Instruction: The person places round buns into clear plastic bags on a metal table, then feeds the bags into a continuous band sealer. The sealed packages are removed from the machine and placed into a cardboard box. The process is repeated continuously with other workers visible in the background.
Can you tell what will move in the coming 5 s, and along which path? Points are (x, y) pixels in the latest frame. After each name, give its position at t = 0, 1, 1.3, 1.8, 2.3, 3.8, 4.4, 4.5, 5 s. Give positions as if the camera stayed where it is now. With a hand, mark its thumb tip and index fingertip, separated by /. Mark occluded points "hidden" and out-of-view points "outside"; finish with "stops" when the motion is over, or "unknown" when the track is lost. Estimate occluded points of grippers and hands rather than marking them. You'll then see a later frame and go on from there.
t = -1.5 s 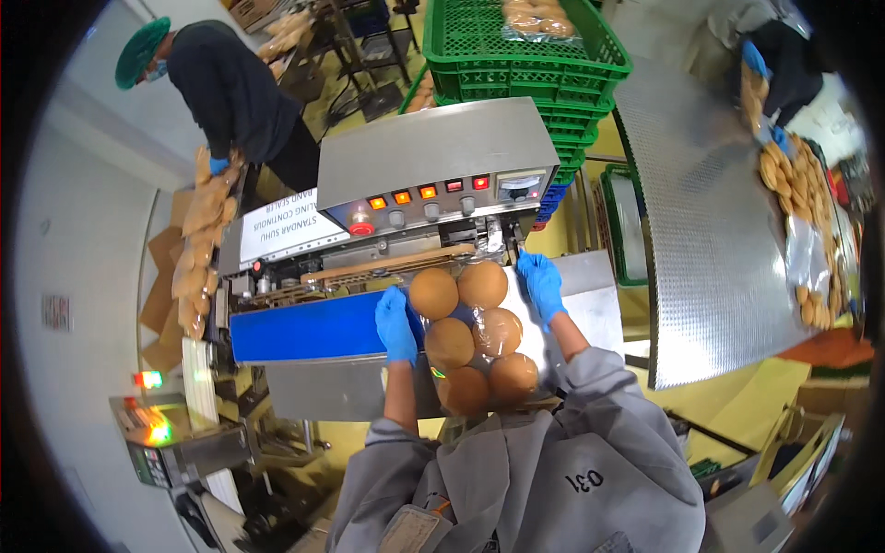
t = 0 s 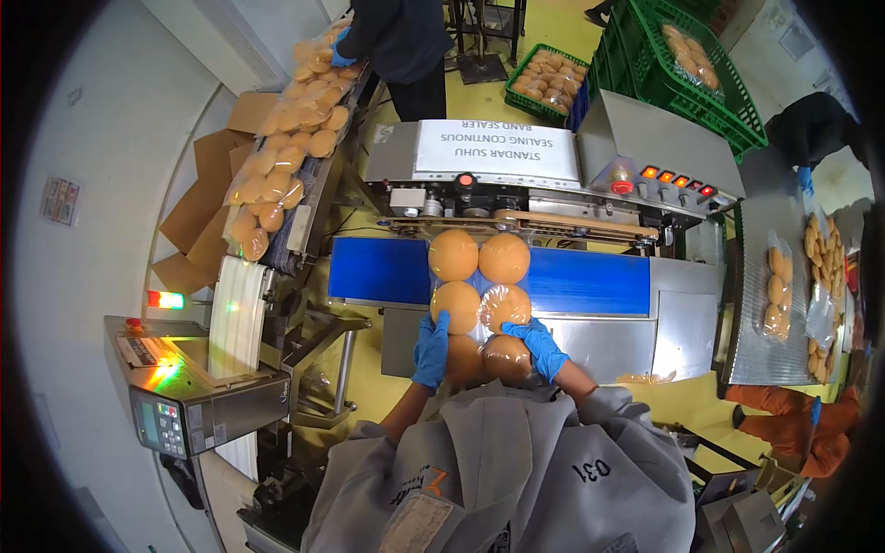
clear bag of six buns: (480, 307) (425, 332) (408, 382) (288, 482) (238, 441) (263, 216) stops
left hand: (442, 314)/(443, 310) (400, 359)/(396, 347) (403, 419)/(405, 407) (282, 488)/(280, 483) (279, 429)/(285, 425) (286, 421)/(289, 423) (297, 407)/(297, 406) (306, 396)/(304, 395) (452, 384)/(452, 378)
right hand: (505, 326)/(504, 316) (450, 348)/(446, 337) (426, 389)/(424, 381) (365, 398)/(364, 399) (301, 378)/(303, 380) (262, 166)/(263, 154) (394, 395)/(406, 383) (411, 394)/(426, 384) (550, 449)/(558, 440)

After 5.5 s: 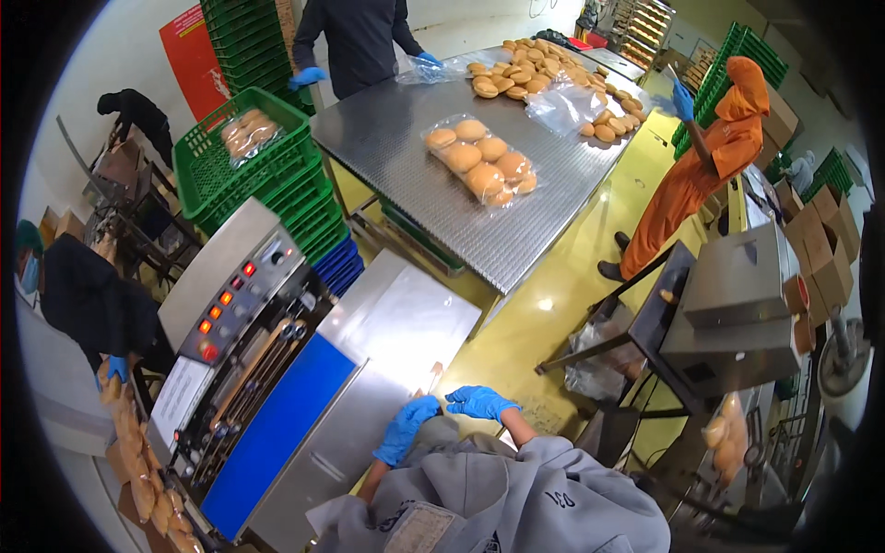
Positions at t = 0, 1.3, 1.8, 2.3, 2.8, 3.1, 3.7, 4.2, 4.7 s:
clear bag of six buns: (478, 158) (477, 211) (487, 220) (476, 192) (390, 286) (407, 327) (407, 323) (411, 333) (410, 315)
left hand: (427, 411)/(433, 402) (458, 217)/(453, 224) (426, 178)/(429, 185) (409, 148)/(408, 147) (404, 356)/(399, 349) (442, 408)/(437, 402) (433, 410)/(431, 396) (434, 420)/(433, 408) (360, 377)/(357, 367)
right hand: (451, 408)/(450, 399) (458, 155)/(458, 161) (467, 166)/(458, 162) (438, 124)/(435, 131) (467, 265)/(455, 266) (496, 339)/(478, 333) (490, 334)/(480, 330) (497, 340)/(484, 336) (472, 253)/(457, 248)

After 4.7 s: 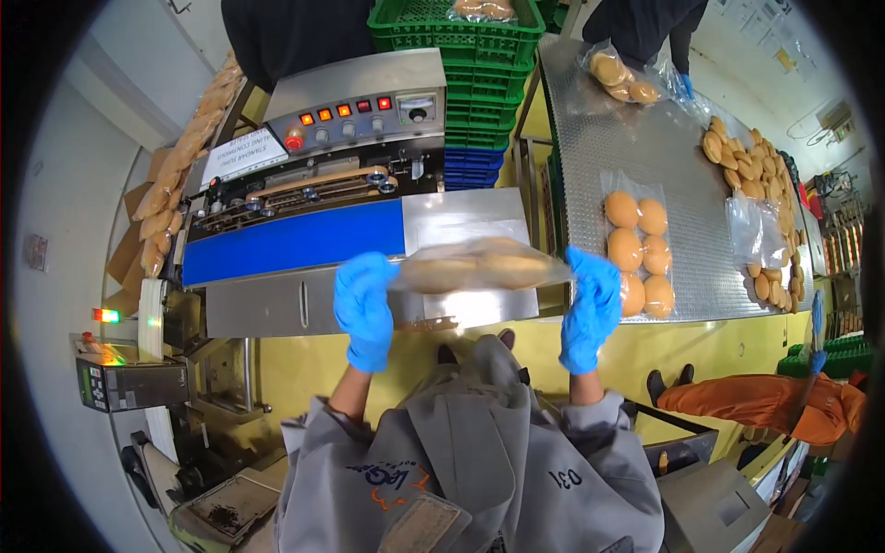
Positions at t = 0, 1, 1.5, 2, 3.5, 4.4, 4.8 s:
clear bag of six buns: (478, 267) (459, 262) (466, 258) (452, 262) (320, 263) (252, 272) (229, 278)
left hand: (385, 275)/(390, 266) (416, 194)/(420, 195) (415, 200)/(420, 199) (398, 200)/(402, 203) (295, 268)/(302, 263) (237, 284)/(246, 280) (224, 292)/(233, 289)
right hand: (580, 273)/(573, 256) (495, 185)/(489, 183) (501, 185)/(495, 182) (491, 184)/(485, 180) (348, 275)/(356, 270) (275, 288)/(283, 281) (250, 291)/(259, 285)

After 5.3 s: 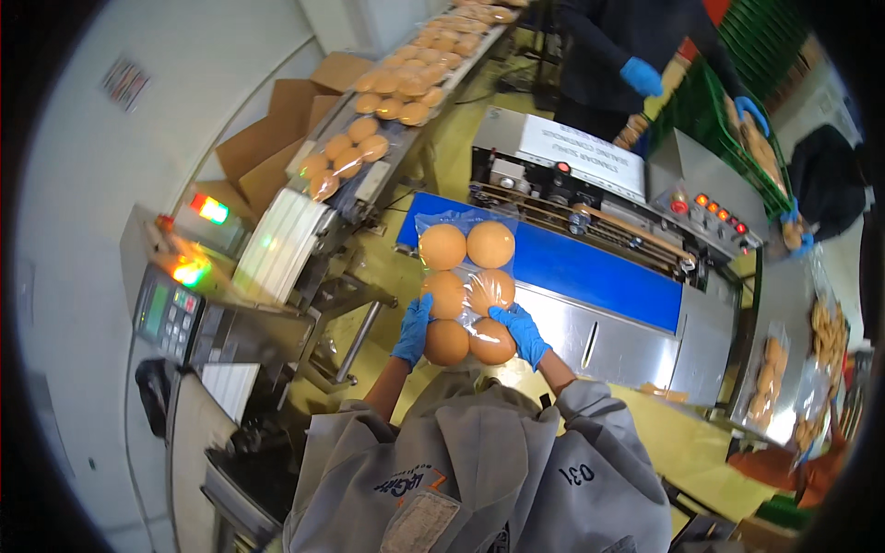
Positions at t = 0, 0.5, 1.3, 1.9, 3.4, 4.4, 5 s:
clear bag of six buns: (467, 292) (346, 417) hidden hidden (334, 155) stops
clear bag of six buns: (767, 380) (767, 380) (767, 380) (767, 390) (682, 350) (644, 332) (620, 313)
left hand: (433, 299)/(436, 296) (321, 431)/(325, 425) (416, 377)/(426, 380) (714, 350)/(709, 353) (675, 288)/(674, 291) (617, 263)/(617, 268) (597, 308)/(587, 307)
right hand: (494, 312)/(493, 306) (423, 394)/(417, 386) (603, 391)/(597, 387) (758, 379)/(765, 379) (713, 297)/(713, 296) (684, 276)/(682, 275) (637, 336)/(634, 329)

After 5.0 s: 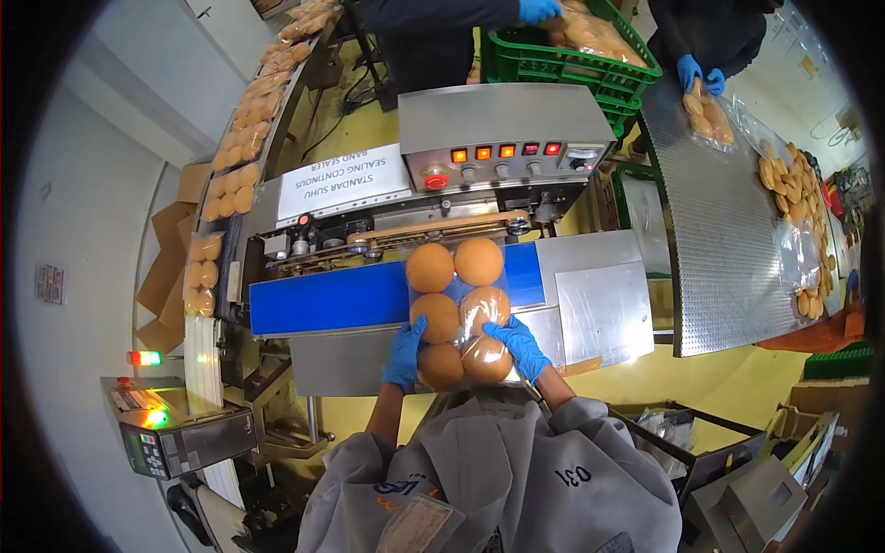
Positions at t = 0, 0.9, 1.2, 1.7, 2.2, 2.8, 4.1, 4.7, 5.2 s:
clear bag of six buns: (459, 310) (324, 327) (284, 338) (252, 354) (237, 445) (210, 491) hidden hidden hidden
left hand: (424, 320)/(426, 317) (346, 339)/(355, 336) (324, 342)/(335, 338) (302, 357)/(313, 354) (280, 463)/(285, 456) (238, 479)/(241, 473) (534, 393)/(535, 383) (688, 320)/(689, 298) (724, 282)/(727, 260)
right hand: (487, 326)/(488, 317) (402, 342)/(402, 334) (383, 343)/(384, 335) (350, 355)/(350, 349) (313, 402)/(317, 398) (324, 386)/(323, 385) (557, 233)/(555, 215) (701, 376)/(693, 374) (733, 384)/(730, 381)

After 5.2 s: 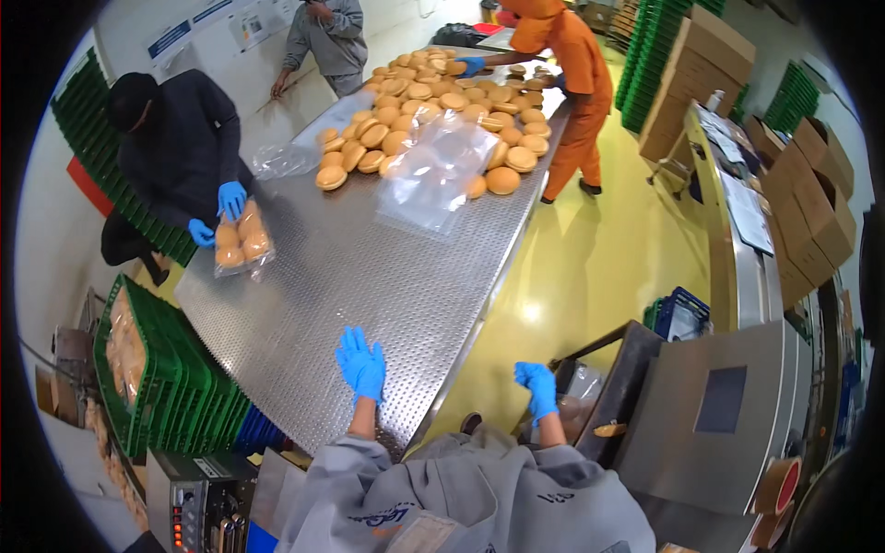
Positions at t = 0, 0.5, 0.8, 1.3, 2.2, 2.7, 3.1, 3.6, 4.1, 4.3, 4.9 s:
stack of clear plastic bags: (436, 171) (436, 171) (433, 172) (428, 148) (457, 113) stops
single clear plastic bag: hidden hidden hidden hidden hidden (450, 117) (447, 115) (412, 250) (400, 262) (400, 255) (436, 255)
left hand: (375, 349)/(354, 332) (371, 349)/(357, 336) (351, 354)/(335, 348) (358, 350)/(341, 350) (409, 261)/(400, 259) (422, 275)/(417, 275) (422, 269)/(414, 267) (425, 259)/(399, 258) (415, 239)/(410, 241) (415, 251)/(408, 251) (454, 235)/(457, 238)
right hand: (520, 366)/(514, 368) (474, 236)/(482, 227) (461, 155)/(478, 132) (451, 107)/(448, 111) (469, 107)/(479, 101) (440, 131)/(441, 127) (425, 142)/(429, 142) (464, 297)/(456, 303) (441, 236)/(435, 232) (448, 248)/(436, 244) (469, 244)/(459, 246)

